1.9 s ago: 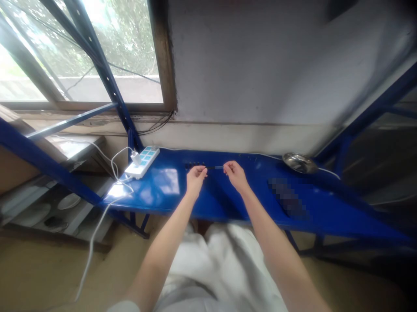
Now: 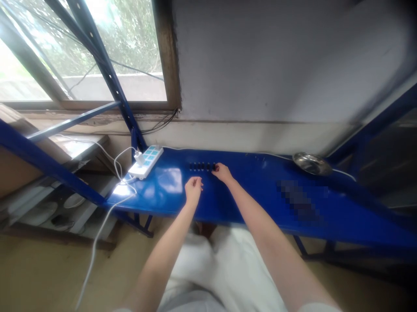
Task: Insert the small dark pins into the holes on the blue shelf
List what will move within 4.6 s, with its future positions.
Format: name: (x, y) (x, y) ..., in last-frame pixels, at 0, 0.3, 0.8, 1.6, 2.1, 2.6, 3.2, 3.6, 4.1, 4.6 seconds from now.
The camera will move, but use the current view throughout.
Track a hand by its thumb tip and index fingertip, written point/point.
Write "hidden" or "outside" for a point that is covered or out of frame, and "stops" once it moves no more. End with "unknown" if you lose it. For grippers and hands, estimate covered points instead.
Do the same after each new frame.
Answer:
small dark pin with clear cap: (214, 166) (214, 167) (214, 167) (214, 167) (215, 166) (215, 166) (222, 168) (219, 168) stops
left hand: (200, 178)/(202, 180) (199, 178)/(202, 181) (199, 179)/(201, 181) (201, 180)/(203, 182) (219, 180)/(214, 164) (215, 174)/(214, 161) (220, 166)/(222, 165) (216, 165)/(217, 162) (215, 165)/(214, 163) (213, 163)/(213, 170)
right hand: (212, 172)/(213, 167) (242, 172)/(248, 164) (266, 181)/(280, 171) (253, 183)/(254, 173) (252, 184)/(252, 175) (252, 184)/(251, 176) (243, 175)/(242, 181) (224, 162)/(222, 172) stops

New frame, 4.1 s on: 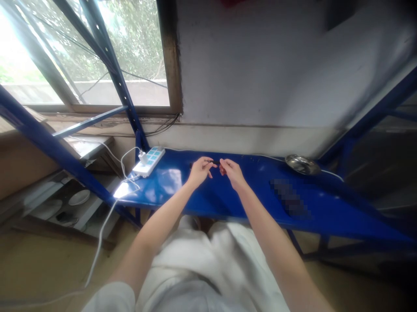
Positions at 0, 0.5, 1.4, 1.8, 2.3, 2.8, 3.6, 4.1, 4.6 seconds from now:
left hand: (212, 163)/(212, 162) (211, 161)/(211, 167) (213, 162)/(213, 158) (213, 159)/(213, 159) (212, 161)/(210, 161) (208, 163)/(204, 164) (214, 165)/(211, 167) (215, 166)/(214, 165) (193, 164)/(194, 168)
right hand: (220, 159)/(222, 169) (219, 161)/(221, 170) (225, 159)/(224, 169) (224, 162)/(224, 163) (220, 164)/(219, 164) (220, 163)/(220, 163) (213, 171)/(214, 173) (213, 172)/(215, 174) (223, 164)/(226, 165)

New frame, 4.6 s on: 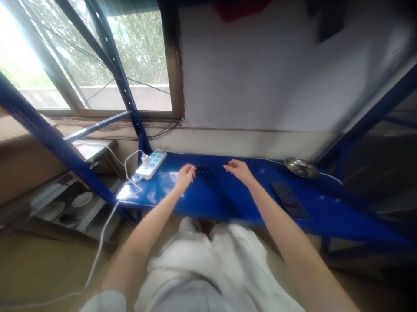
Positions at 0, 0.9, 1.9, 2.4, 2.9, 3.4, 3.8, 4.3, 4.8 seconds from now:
small dark pin with clear cap: (225, 166) (232, 164) stops
left hand: (195, 167)/(196, 170) (202, 178)/(203, 182) (201, 179)/(203, 183) (201, 179)/(203, 183) (201, 180)/(203, 184) (205, 173)/(199, 167) (211, 169)/(210, 168) (216, 171)/(211, 169) (214, 169)/(214, 168)
right hand: (224, 167)/(226, 168) (232, 166)/(233, 167) (234, 169)/(235, 167) (210, 174)/(212, 171) (207, 172)/(209, 172) (206, 177)/(208, 178) (213, 172)/(214, 173) (220, 166)/(219, 177) (223, 166)/(223, 177)

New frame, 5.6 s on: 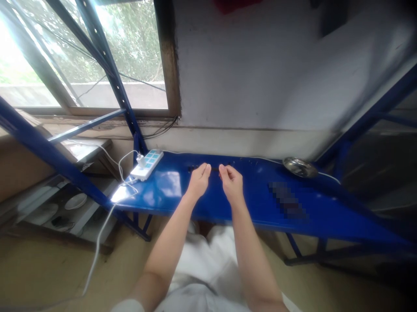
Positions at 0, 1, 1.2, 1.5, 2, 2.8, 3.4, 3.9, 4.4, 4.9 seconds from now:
small dark pin with clear cap: (215, 169) (203, 173) (199, 173) (205, 171) (210, 171) (229, 167) stops
left hand: (211, 165)/(208, 178) (201, 175)/(200, 178) (200, 173)/(200, 175) (203, 173)/(206, 172) (209, 174)/(213, 168) (200, 182)/(203, 183) (200, 182)/(203, 183) (201, 183)/(203, 184) (200, 183)/(202, 182) (210, 180)/(201, 166)
right hand: (221, 166)/(222, 179) (208, 173)/(207, 173) (202, 175)/(201, 176) (203, 178)/(202, 179) (208, 176)/(209, 179) (228, 170)/(228, 171) (229, 171)/(230, 171) (230, 171)/(232, 171) (230, 174)/(233, 172) (228, 177)/(227, 177)

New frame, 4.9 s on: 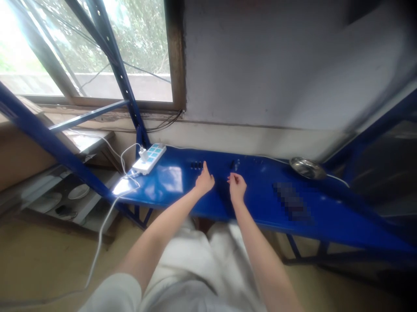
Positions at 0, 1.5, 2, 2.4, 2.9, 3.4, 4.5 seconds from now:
small dark pin with clear cap: (204, 166) (218, 175) (216, 173) (218, 169) (212, 171) (214, 174) (233, 169)
left hand: (213, 177)/(204, 163) (214, 172)/(215, 172) (208, 168)/(208, 176) (210, 170)/(207, 176) (209, 172)/(210, 174) (212, 175)/(215, 173) (203, 179)/(205, 182)
right hand: (232, 175)/(230, 175) (223, 170)/(223, 182) (225, 170)/(224, 182) (227, 169)/(224, 173) (210, 177)/(209, 179) (208, 179)/(207, 180) (231, 172)/(231, 173)

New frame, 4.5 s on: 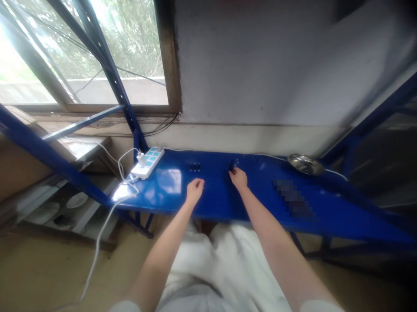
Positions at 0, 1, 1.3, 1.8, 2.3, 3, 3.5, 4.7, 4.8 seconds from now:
small dark pin with clear cap: (199, 167) (199, 167) (199, 167) (199, 167) (199, 167) (200, 166) (212, 177) stops
left hand: (203, 181)/(205, 184) (202, 181)/(204, 184) (202, 181)/(204, 184) (201, 182)/(204, 184) (204, 184)/(206, 186) (202, 172)/(198, 159) (208, 173)/(210, 172) (208, 169)/(209, 175) (207, 169)/(208, 174)

